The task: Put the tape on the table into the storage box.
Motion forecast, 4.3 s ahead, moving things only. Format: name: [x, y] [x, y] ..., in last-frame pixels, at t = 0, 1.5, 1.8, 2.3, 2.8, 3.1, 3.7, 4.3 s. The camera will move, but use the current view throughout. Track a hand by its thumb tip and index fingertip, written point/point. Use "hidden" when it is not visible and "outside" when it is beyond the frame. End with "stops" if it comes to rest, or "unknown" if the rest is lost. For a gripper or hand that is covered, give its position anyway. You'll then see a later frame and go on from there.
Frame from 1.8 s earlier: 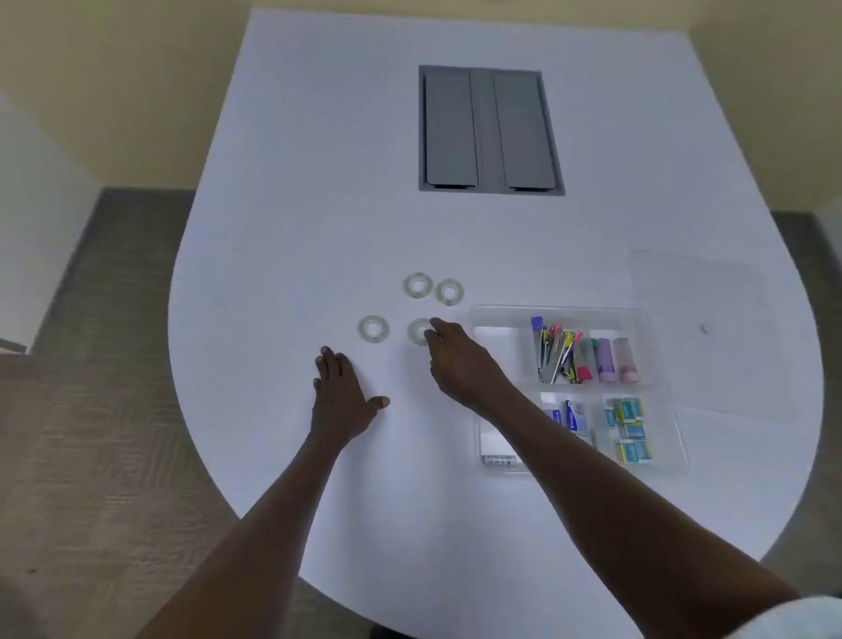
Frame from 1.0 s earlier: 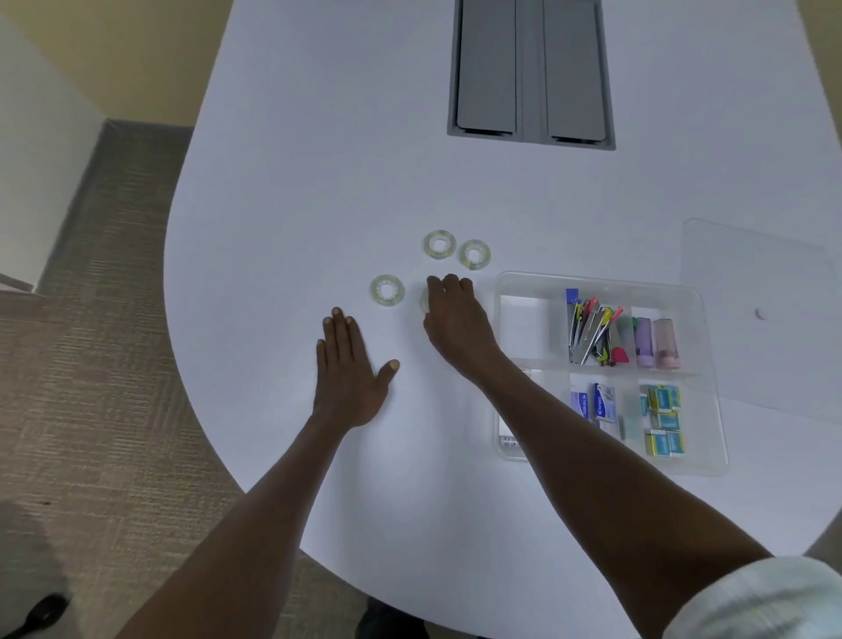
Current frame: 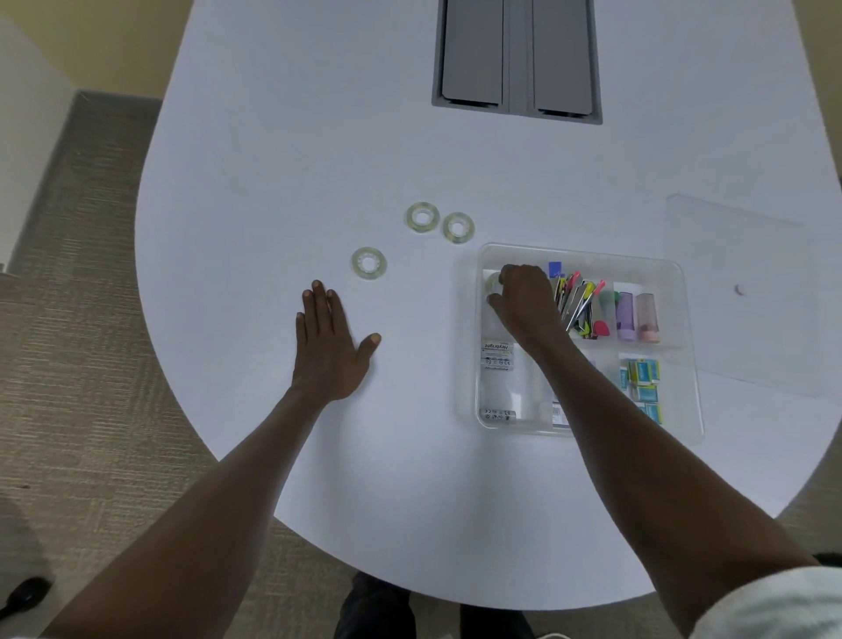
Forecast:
clear tape roll: [368, 262] [394, 260] [521, 274] [497, 308] [490, 309] [490, 311] [495, 318] [495, 318]
right hand: [498, 299]/[506, 292] [395, 282]/[399, 234] [508, 290]/[535, 253] [487, 322]/[507, 306] [505, 315]/[507, 312] [501, 319]/[506, 312] [485, 219]/[498, 208] [454, 230]/[464, 214]

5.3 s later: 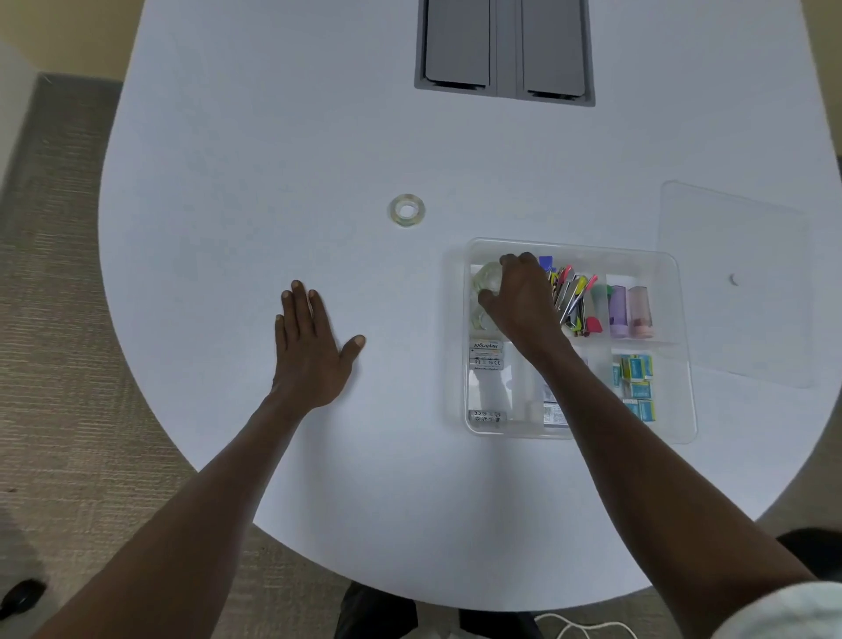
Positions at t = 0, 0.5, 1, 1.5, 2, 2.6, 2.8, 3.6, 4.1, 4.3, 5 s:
clear tape roll: [407, 209] [407, 209] [407, 209] [407, 209] [407, 209] [404, 209] [482, 205] [487, 310] stops
right hand: [488, 295]/[503, 277] [478, 294]/[500, 269] [478, 295]/[500, 278] [478, 294]/[507, 271] [419, 220]/[426, 200] [409, 221]/[398, 191] [466, 218]/[481, 181] [474, 316]/[506, 298] [480, 317]/[505, 302] [473, 310]/[508, 295] [484, 313]/[528, 266]

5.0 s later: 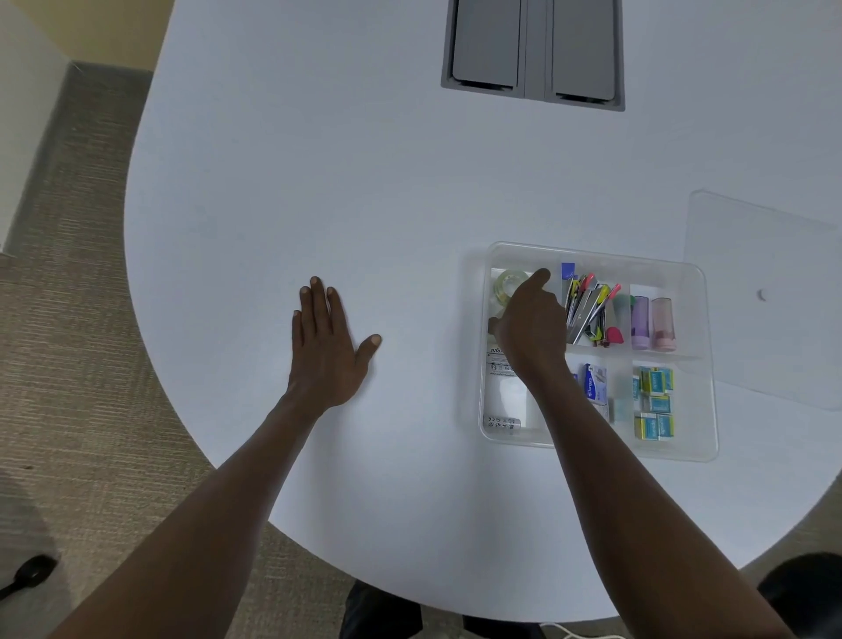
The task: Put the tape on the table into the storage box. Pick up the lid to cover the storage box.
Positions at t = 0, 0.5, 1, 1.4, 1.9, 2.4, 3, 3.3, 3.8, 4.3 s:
clear plastic lid: [763, 296] [763, 296] [763, 296] [763, 296] [763, 296] [763, 296] [763, 296] [763, 296] [758, 299] [807, 276]
left hand: [373, 335]/[326, 291] [372, 335]/[326, 292] [374, 336]/[326, 293] [372, 335]/[326, 292] [374, 335]/[326, 292] [389, 327]/[348, 286] [675, 296]/[663, 279] [771, 321]/[746, 306] [787, 397]/[744, 352] outside/[794, 337]
right hand: [502, 318]/[550, 272] [513, 316]/[550, 295] [549, 300]/[532, 261] [544, 301]/[526, 267] [550, 295]/[538, 265] [563, 324]/[568, 288] [760, 329]/[760, 308] [798, 366]/[800, 344] [836, 386]/outside outside

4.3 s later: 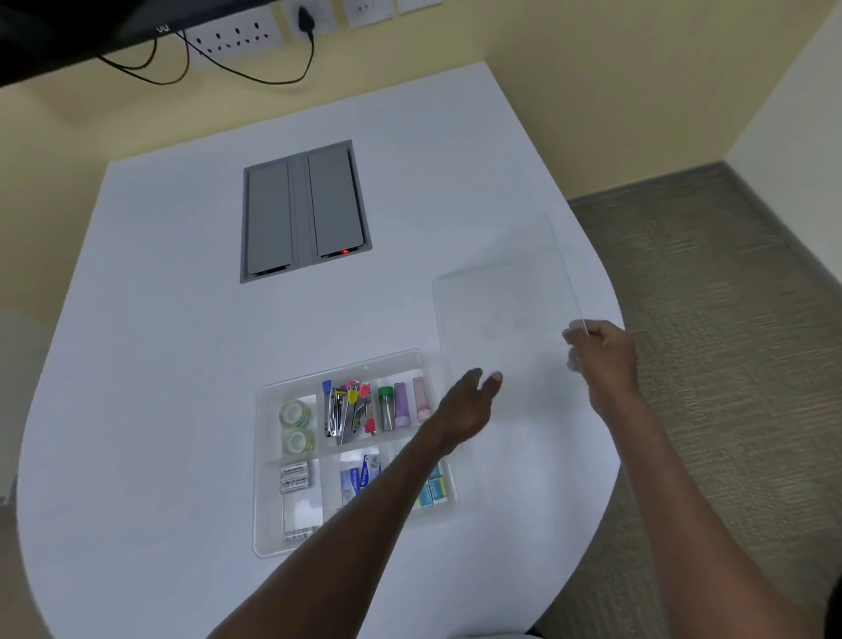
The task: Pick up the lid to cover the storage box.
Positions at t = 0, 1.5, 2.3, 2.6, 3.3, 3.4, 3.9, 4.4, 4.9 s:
clear plastic lid: [508, 323] [352, 425] [363, 448] [347, 460] [378, 425] [371, 431] [366, 442] stops
left hand: [500, 369]/[485, 381] [258, 456]/[270, 448] [258, 480]/[261, 464] [239, 442]/[252, 425] [246, 433]/[235, 428] [247, 451]/[261, 456] [250, 469]/[256, 463] [254, 443]/[251, 443] [252, 393]/[266, 410]
right hand: [566, 334]/[567, 328] [390, 430]/[421, 398] [413, 441]/[433, 420] [411, 394]/[449, 379] [441, 403]/[445, 391] [441, 404]/[445, 393] [435, 407]/[440, 400] [425, 388]/[438, 386] [409, 347]/[417, 371]

